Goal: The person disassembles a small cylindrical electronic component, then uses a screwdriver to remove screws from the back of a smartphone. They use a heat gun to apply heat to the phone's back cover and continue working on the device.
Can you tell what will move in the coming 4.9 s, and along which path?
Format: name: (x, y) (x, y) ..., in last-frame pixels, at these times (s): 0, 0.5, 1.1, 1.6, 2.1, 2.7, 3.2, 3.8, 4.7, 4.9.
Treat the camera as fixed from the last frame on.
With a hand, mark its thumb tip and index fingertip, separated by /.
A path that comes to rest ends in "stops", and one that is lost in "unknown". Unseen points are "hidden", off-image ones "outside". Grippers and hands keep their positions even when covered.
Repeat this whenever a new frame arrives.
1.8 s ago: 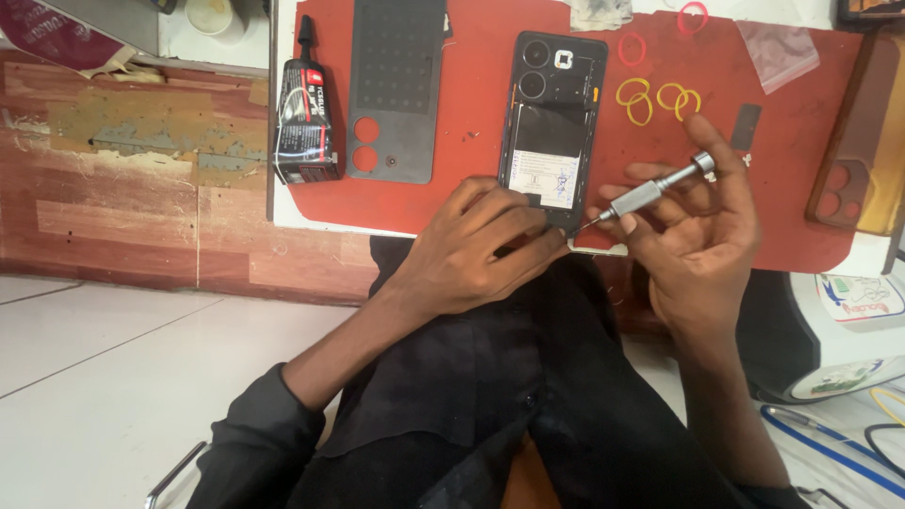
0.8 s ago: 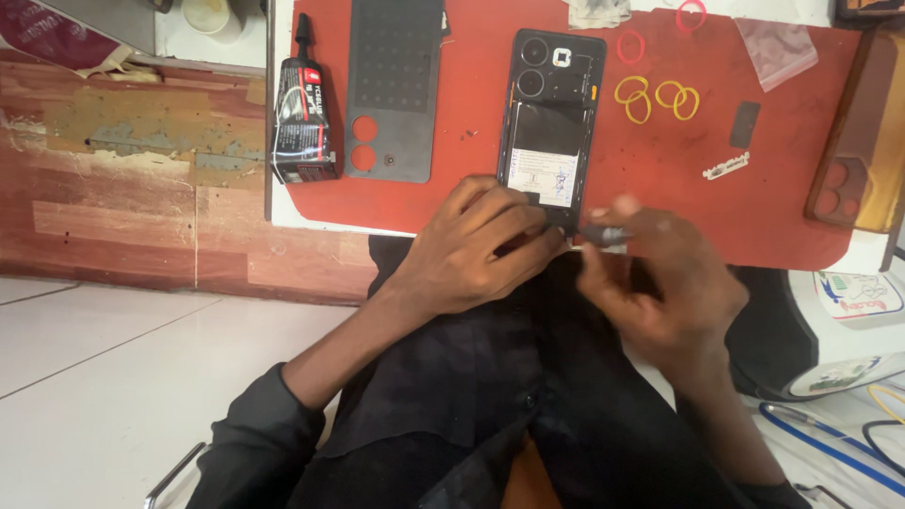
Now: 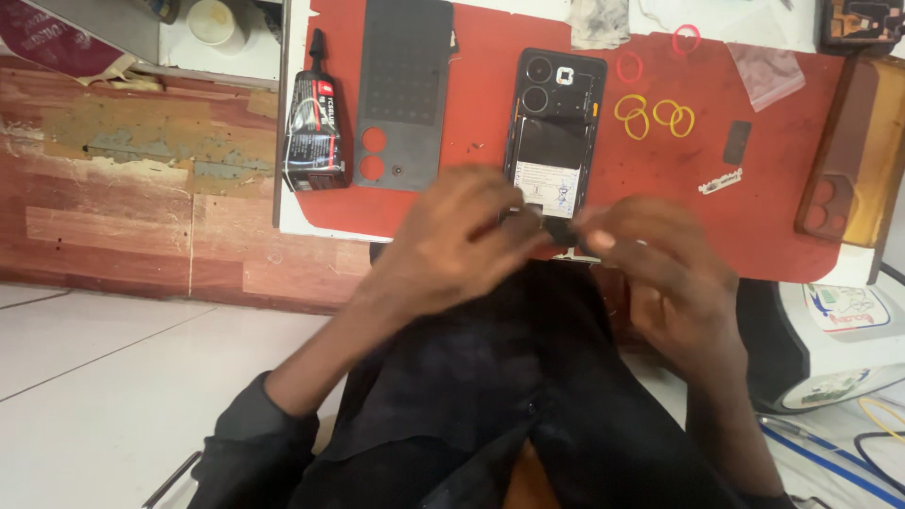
silver precision screwdriver: (583, 246) (590, 245) (536, 129) (533, 120) (619, 182) (594, 189) (595, 190) (596, 190) (619, 174) (618, 173)
left hand: (538, 242)/(527, 220) (472, 181)/(458, 147) (467, 185)/(449, 161) (469, 195)/(452, 178) (492, 220)/(488, 202) (508, 257)/(499, 225) (510, 257)/(503, 223) (512, 255)/(502, 222) (528, 232)/(521, 212) (528, 226)/(518, 204)
right hand: (623, 250)/(599, 225) (614, 240)/(594, 208) (518, 145)/(590, 51) (520, 129)/(588, 53) (604, 186)/(660, 115) (577, 198)/(633, 122) (589, 201)/(641, 119) (587, 201)/(640, 118) (622, 178)/(673, 106) (617, 177)/(669, 107)

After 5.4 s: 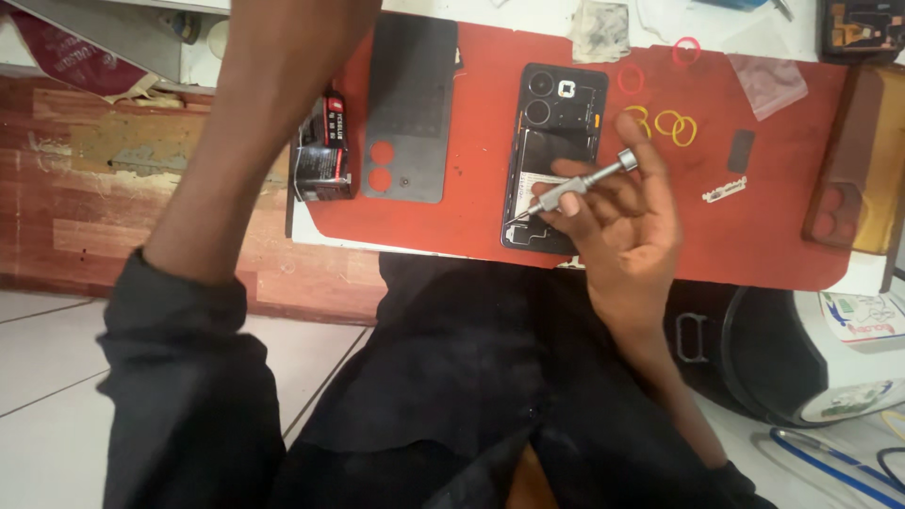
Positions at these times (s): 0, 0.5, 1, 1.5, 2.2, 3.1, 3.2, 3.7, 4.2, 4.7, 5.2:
silver precision screwdriver: (574, 187) (570, 180) (526, 131) (543, 138) (578, 148) (592, 169) (602, 170) (595, 193) (586, 190) (578, 193) (582, 187)
right hand: (566, 198)/(627, 119) (558, 192)/(624, 116) (504, 150)/(577, 67) (523, 156)/(598, 75) (557, 161)/(657, 76) (566, 181)/(688, 119) (577, 182)/(698, 118) (576, 207)/(671, 133) (568, 204)/(655, 140) (560, 205)/(639, 141) (569, 202)/(645, 135)

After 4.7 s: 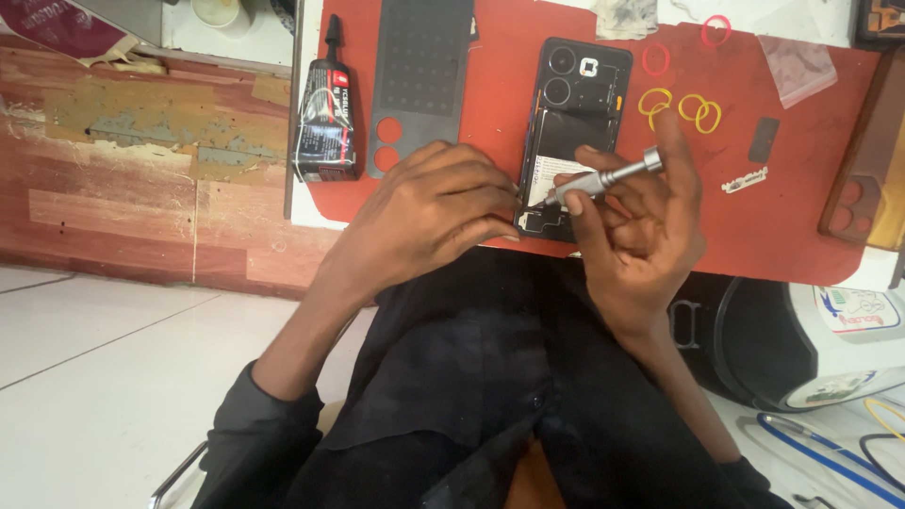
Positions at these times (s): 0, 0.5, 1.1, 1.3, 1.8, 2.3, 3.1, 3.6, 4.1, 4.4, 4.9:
left hand: (514, 237)/(507, 209) (513, 241)/(506, 210) (515, 239)/(508, 208) (514, 239)/(508, 208) (514, 238)/(507, 207) (513, 239)/(509, 207) (511, 243)/(505, 224) stops
right hand: (575, 194)/(666, 129) (585, 192)/(671, 122) (573, 191)/(645, 120) stops

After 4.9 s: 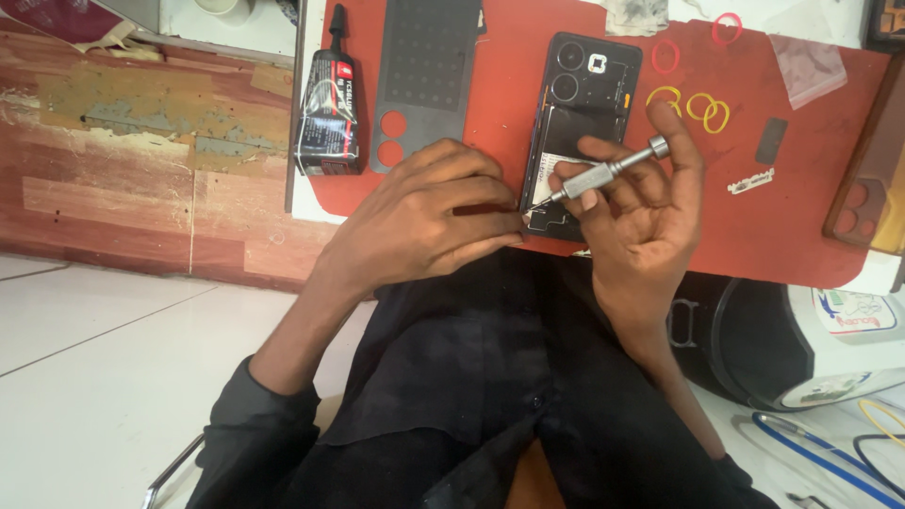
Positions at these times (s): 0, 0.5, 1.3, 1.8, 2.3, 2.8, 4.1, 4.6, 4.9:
silver precision screwdriver: (600, 175) (602, 175) (597, 187) (591, 192) hidden hidden hidden hidden hidden
left hand: (515, 250)/(514, 225) (517, 251)/(513, 226) (515, 242)/(510, 218) (514, 243)/(508, 220) (510, 245)/(508, 225) (513, 247)/(500, 221) (506, 207)/(542, 196) (504, 220)/(535, 204) (506, 215)/(543, 199)
right hand: (580, 187)/(658, 118) (583, 187)/(662, 120) (577, 202)/(652, 133) (571, 210)/(636, 146) (564, 214)/(523, 204) (539, 220)/(522, 212) (580, 254)/(527, 195) (583, 275)/(521, 208) (601, 289)/(523, 207)

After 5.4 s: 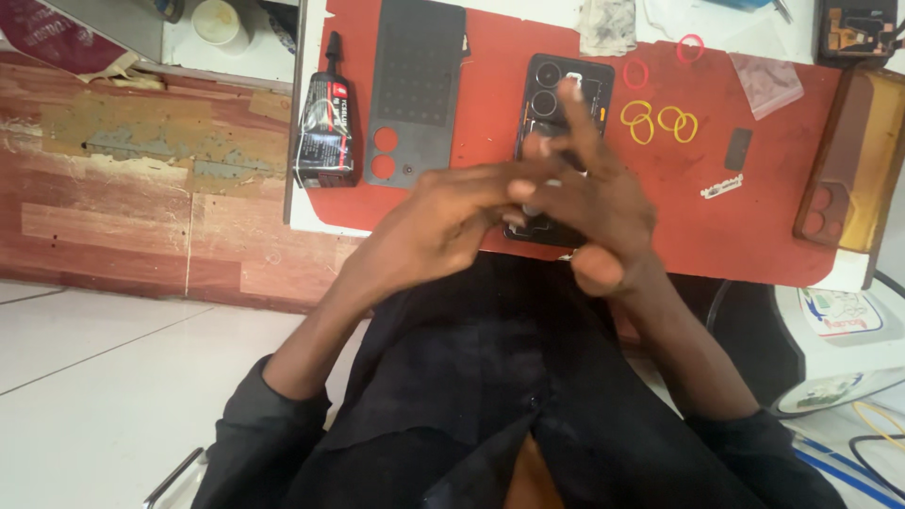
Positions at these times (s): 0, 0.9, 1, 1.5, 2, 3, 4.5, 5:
silver precision screwdriver: (532, 209) (529, 205) (529, 208) (530, 209) (531, 210) hidden (549, 86) (524, 101)
left hand: (495, 209)/(541, 183) (496, 199)/(523, 178) (507, 203)/(516, 173) (517, 217)/(521, 190) (527, 222)/(531, 181) (520, 208)/(524, 190) (459, 177)/(440, 139) (456, 175)/(442, 140)
right hand: (600, 267)/(517, 185) (606, 273)/(517, 177) (602, 276)/(517, 182) (599, 273)/(516, 183) (607, 273)/(524, 180) (591, 269)/(513, 186) (542, 88)/(611, 8) (509, 109)/(570, 30)

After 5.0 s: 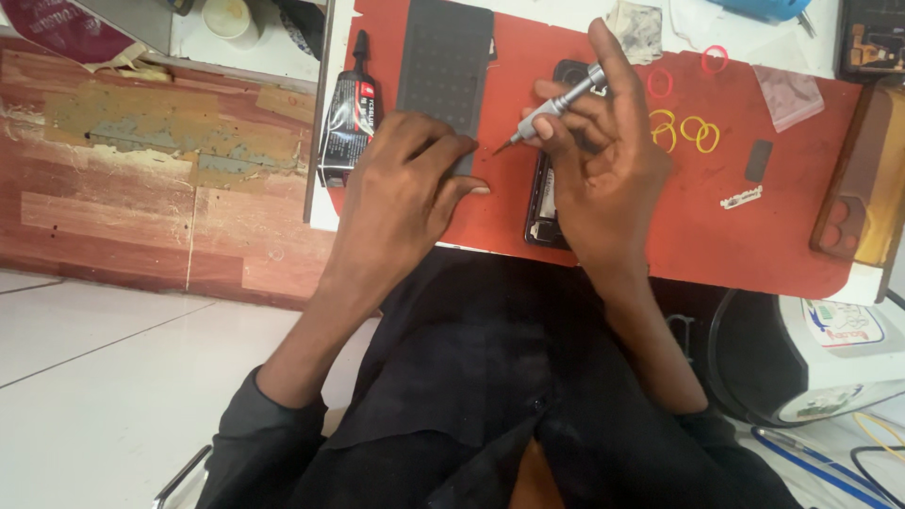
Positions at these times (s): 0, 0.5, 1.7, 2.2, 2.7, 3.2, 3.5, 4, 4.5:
silver precision screwdriver: (553, 110) (592, 122) (632, 193) (627, 194) (633, 197) (629, 203) (621, 216) (557, 236) (559, 234)
left hand: (480, 181)/(467, 145) (487, 185)/(473, 149) (551, 259)/(552, 218) (550, 259)/(552, 221) (529, 249)/(547, 236) (530, 246)/(539, 235) (530, 247)/(542, 236) (541, 257)/(537, 235) (543, 258)/(536, 238)
right hand: (537, 117)/(604, 41) (581, 137)/(650, 53) (610, 203)/(677, 142) (606, 205)/(674, 143) (609, 205)/(688, 148) (606, 210)/(681, 156) (617, 213)/(668, 172) (609, 237)/(588, 226) (609, 230)/(592, 231)

